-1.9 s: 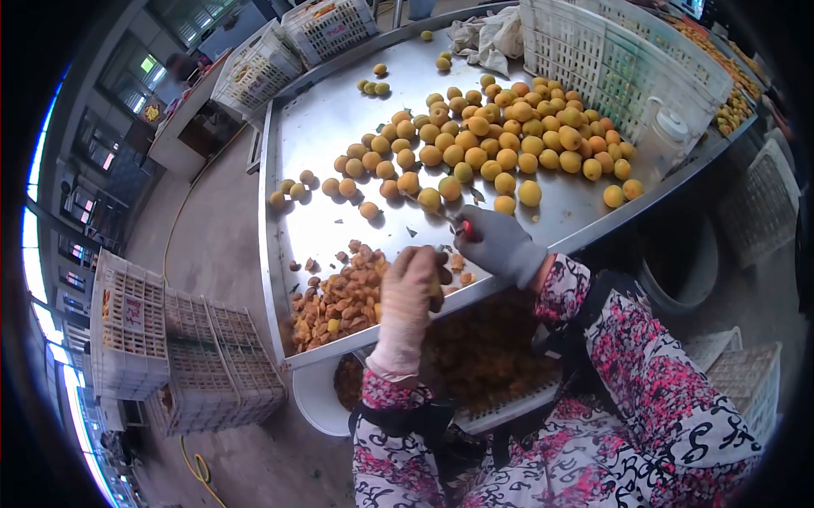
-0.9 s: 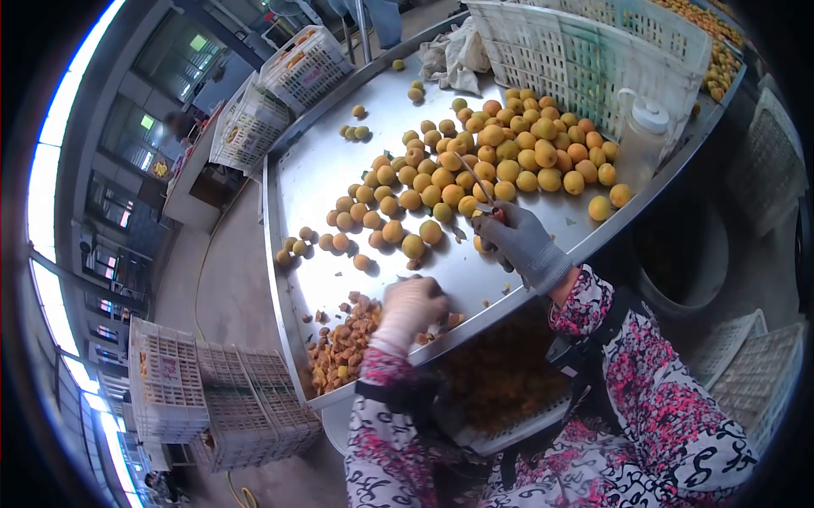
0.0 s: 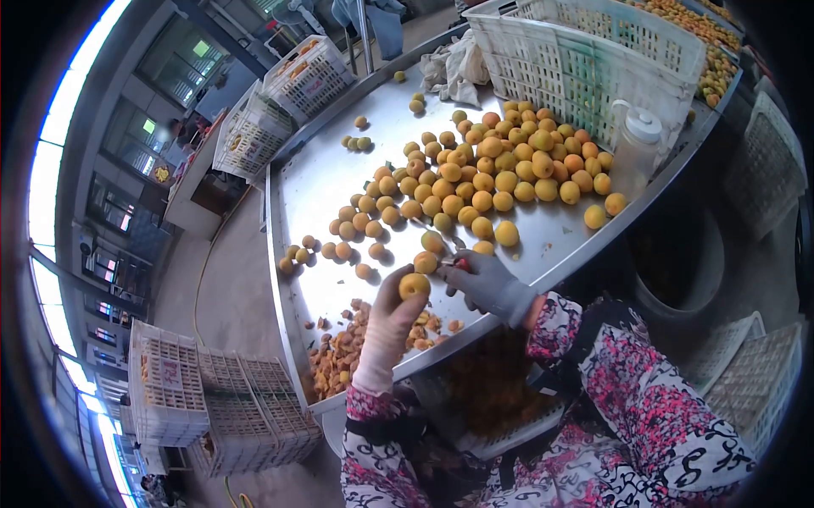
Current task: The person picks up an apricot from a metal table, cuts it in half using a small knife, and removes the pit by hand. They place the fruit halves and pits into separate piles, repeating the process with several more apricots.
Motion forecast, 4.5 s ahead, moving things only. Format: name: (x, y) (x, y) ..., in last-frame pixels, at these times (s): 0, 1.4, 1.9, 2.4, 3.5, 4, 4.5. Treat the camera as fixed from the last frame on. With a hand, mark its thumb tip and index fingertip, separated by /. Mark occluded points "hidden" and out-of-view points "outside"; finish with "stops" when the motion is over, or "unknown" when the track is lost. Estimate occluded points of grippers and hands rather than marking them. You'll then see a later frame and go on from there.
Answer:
small curved knife with red handle: (452, 257) (433, 282) (453, 261) (429, 288) (448, 266) (459, 257) (440, 301)
orange-yellow apricot: (413, 287) (422, 314) (428, 310) (402, 293) (430, 300) (442, 298) (387, 296)
left hand: (421, 293)/(413, 269) (416, 310)/(430, 298) (443, 313)/(418, 289) (405, 305)/(396, 272) (446, 314)/(423, 279) (434, 302)/(436, 281) (391, 307)/(380, 273)
right hand: (441, 269)/(447, 276) (432, 295)/(440, 294) (452, 275)/(470, 268) (432, 307)/(441, 296) (436, 280)/(442, 287) (438, 275)/(442, 267) (440, 315)/(451, 306)

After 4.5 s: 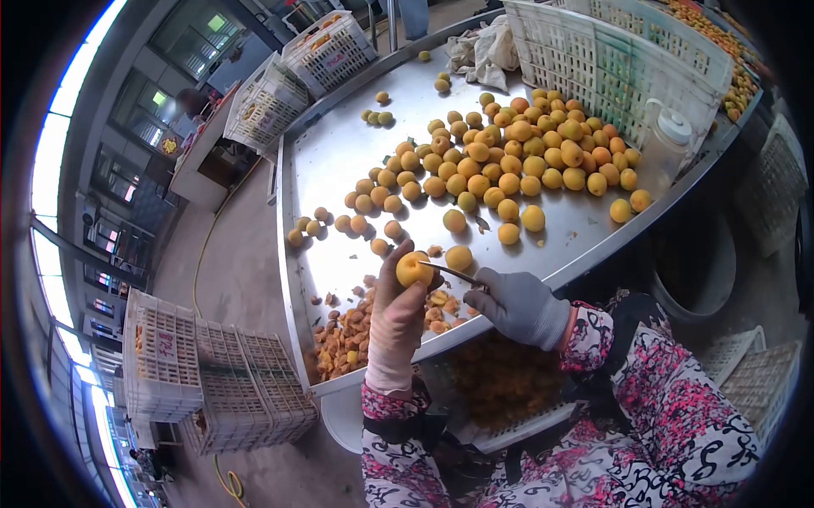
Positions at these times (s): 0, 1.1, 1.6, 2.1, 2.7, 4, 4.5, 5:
small curved knife with red handle: (471, 281) (461, 279) (471, 273) (469, 274) (455, 278) (475, 238) (465, 244) (499, 221)
orange-yellow apricot: (415, 271) (424, 266) (434, 263) (445, 263) (442, 269) (473, 281) (485, 267) (498, 253)
left hand: (420, 283)/(408, 246) (411, 266)/(431, 252) (442, 271)/(434, 245) (442, 265)/(437, 247) (419, 256)/(440, 251) (487, 283)/(460, 258) (440, 262)/(455, 255) (477, 310)/(479, 302)
right hand: (470, 295)/(481, 287) (460, 295)/(468, 285) (464, 289)/(466, 276) (461, 288)/(469, 281) (450, 293)/(450, 280) (461, 251)/(465, 264) (454, 250)/(463, 248) (492, 208)/(480, 237)

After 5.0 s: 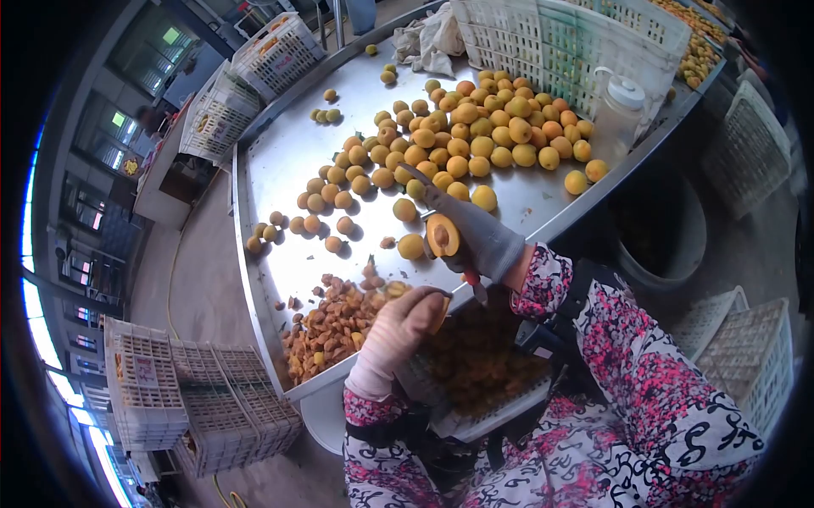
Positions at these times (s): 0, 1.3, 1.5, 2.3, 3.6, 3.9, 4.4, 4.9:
small curved knife with red handle: (439, 203) (466, 160) (448, 181) (478, 168) (403, 270) (398, 282) (410, 243) (430, 208)
orange-yellow apricot: (441, 236) (431, 271) (431, 273) (427, 282) hidden hidden (370, 283) (468, 351)
left hand: (428, 297)/(432, 288) (409, 249)/(429, 248) (405, 249)/(428, 250) (408, 255)/(428, 273) (370, 258)/(399, 249) (375, 261)/(398, 249) (348, 262)/(372, 259) (428, 282)/(418, 264)
right hand: (429, 190)/(422, 221) (429, 162)/(438, 181) (406, 187)/(417, 197) (457, 154)/(466, 196) (397, 275)/(399, 257) (395, 289)/(395, 266) (399, 260)/(403, 247) (419, 227)/(428, 223)

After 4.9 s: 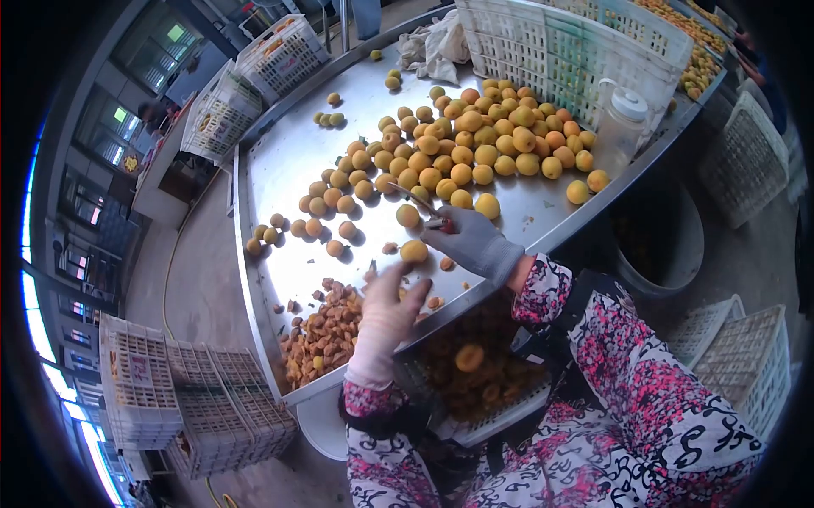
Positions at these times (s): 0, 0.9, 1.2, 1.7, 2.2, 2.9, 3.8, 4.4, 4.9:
small curved knife with red handle: (435, 216) (437, 226) (426, 238) (428, 277) (436, 282) (417, 267) (410, 265) (411, 275) (410, 274)
greenish-yellow apricot: (413, 253) (403, 249) (390, 264) (365, 280) (378, 289) (387, 259) (384, 254) (389, 260) (390, 263)
left hand: (431, 289)/(421, 270) (425, 276)/(384, 228) (409, 276)/(375, 236) (384, 297)/(359, 251) (387, 299)/(379, 263) (364, 260)/(397, 244) (372, 259)/(393, 244) (362, 249)/(394, 246) (371, 253)/(389, 251)
right hand: (424, 234)/(432, 230) (421, 229)/(412, 249) (414, 252)/(400, 264) (423, 293)/(436, 285) (430, 301)/(447, 291) (411, 279)/(416, 271) (407, 281)/(412, 271) (405, 283)/(415, 272) (402, 287)/(416, 284)

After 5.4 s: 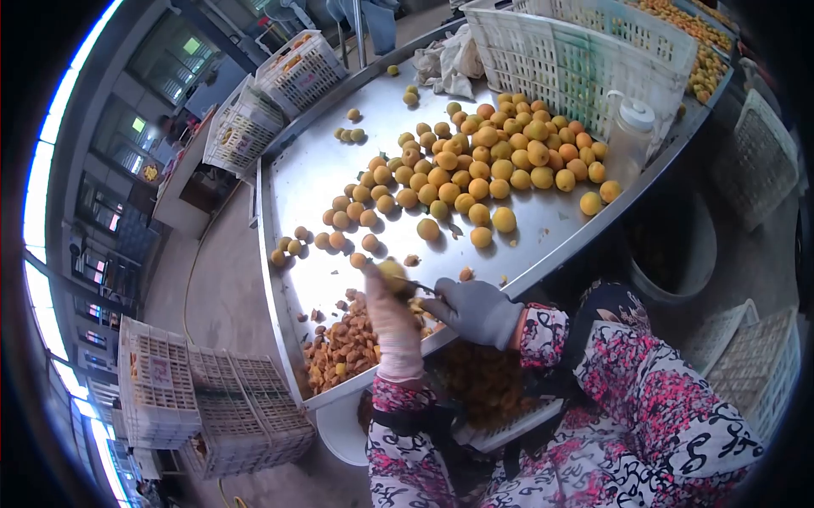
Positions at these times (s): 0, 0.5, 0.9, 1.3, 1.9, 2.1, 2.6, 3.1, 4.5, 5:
small curved knife with red handle: (427, 290) (440, 244) (429, 247) (431, 248) (437, 267) (441, 277) (441, 280) (439, 280) (430, 288) (447, 245)
greenish-yellow apricot: (390, 277) (437, 285) (432, 286) (427, 286) (401, 275) (401, 275) (392, 275) (395, 278) (408, 282) (422, 290)
left hand: (367, 270)/(389, 261) (461, 288)/(430, 263) (423, 274)/(427, 264) (402, 266)/(421, 263) (380, 275)/(407, 256) (373, 272)/(398, 252) (373, 272)/(383, 255) (373, 274)/(393, 265) (385, 275)/(401, 270) (412, 287)/(406, 270)
right hand: (425, 303)/(439, 298) (426, 254)/(424, 268) (422, 251)/(427, 261) (411, 259)/(426, 262) (437, 281)/(444, 275) (436, 291)/(448, 286) (437, 294)/(449, 291) (435, 295)/(448, 290) (424, 300)/(430, 300) (431, 258)/(437, 273)

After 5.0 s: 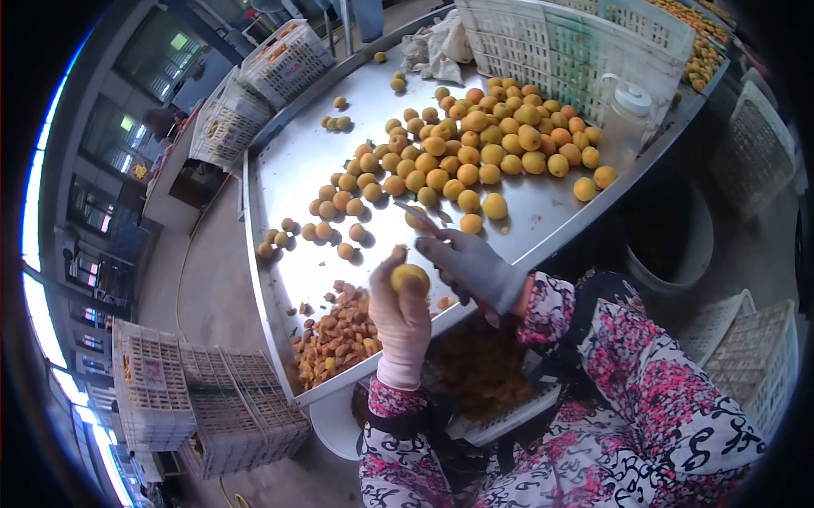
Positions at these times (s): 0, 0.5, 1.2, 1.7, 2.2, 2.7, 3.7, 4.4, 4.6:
small curved knife with red handle: (435, 232) (430, 236) (427, 225) (428, 266) (428, 266) (427, 270) (438, 247) (429, 272) (431, 275)
greenish-yellow apricot: (410, 281) (413, 271) (414, 265) (389, 265) (388, 266) (389, 269) (360, 268) (378, 267) (382, 269)
left hand: (399, 278)/(392, 259) (420, 271)/(410, 256) (412, 271)/(409, 250) (381, 269)/(383, 244) (374, 270)/(387, 249) (384, 272)/(387, 258) (367, 271)/(358, 251) (395, 276)/(368, 244) (398, 274)/(375, 245)
right hand: (418, 247)/(425, 263) (410, 252)/(411, 256) (419, 235)/(421, 242) (427, 282)/(436, 275) (424, 282)/(438, 279) (423, 285)/(439, 282) (435, 264)/(438, 262) (427, 288)/(440, 281) (426, 291)/(437, 285)

